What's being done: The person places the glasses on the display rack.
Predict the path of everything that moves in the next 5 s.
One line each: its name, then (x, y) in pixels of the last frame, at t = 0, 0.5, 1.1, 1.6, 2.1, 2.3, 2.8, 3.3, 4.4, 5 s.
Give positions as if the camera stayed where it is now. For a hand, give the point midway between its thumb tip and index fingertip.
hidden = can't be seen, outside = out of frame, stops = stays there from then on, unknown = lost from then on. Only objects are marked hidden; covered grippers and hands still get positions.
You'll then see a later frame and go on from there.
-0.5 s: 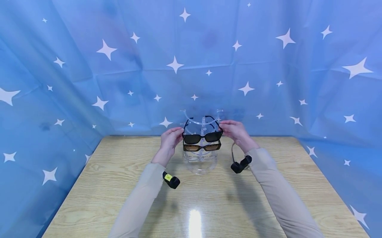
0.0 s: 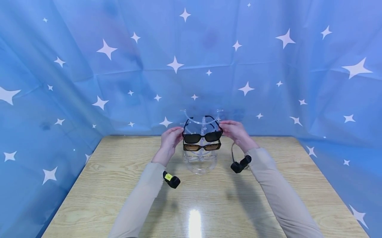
left hand: (187, 129) (184, 132) (184, 142) (193, 154) (205, 160) (211, 164) (226, 167) (234, 165) (239, 158) (239, 158)
right hand: (224, 124) (228, 128) (230, 137) (235, 145) (241, 154) (245, 155) (257, 158) (270, 158) stops

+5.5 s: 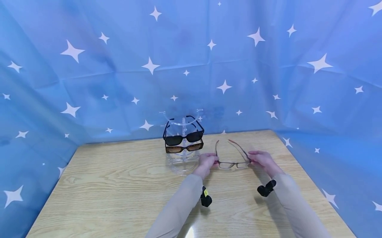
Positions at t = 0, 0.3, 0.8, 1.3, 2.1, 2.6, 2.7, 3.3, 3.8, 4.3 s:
thin-framed clear eyeglasses with reddish-brown arms: (235, 164) (236, 168) (237, 177) (234, 186) (216, 202) (198, 204) (195, 203) (186, 189) (184, 164) (180, 140)
left hand: (223, 157) (223, 159) (224, 164) (220, 170) (201, 184) (184, 187) (182, 186) (173, 171) (171, 148) (168, 128)
right hand: (254, 155) (255, 159) (258, 166) (257, 173) (242, 182) (225, 182) (223, 181) (219, 164) (215, 142) (210, 122)

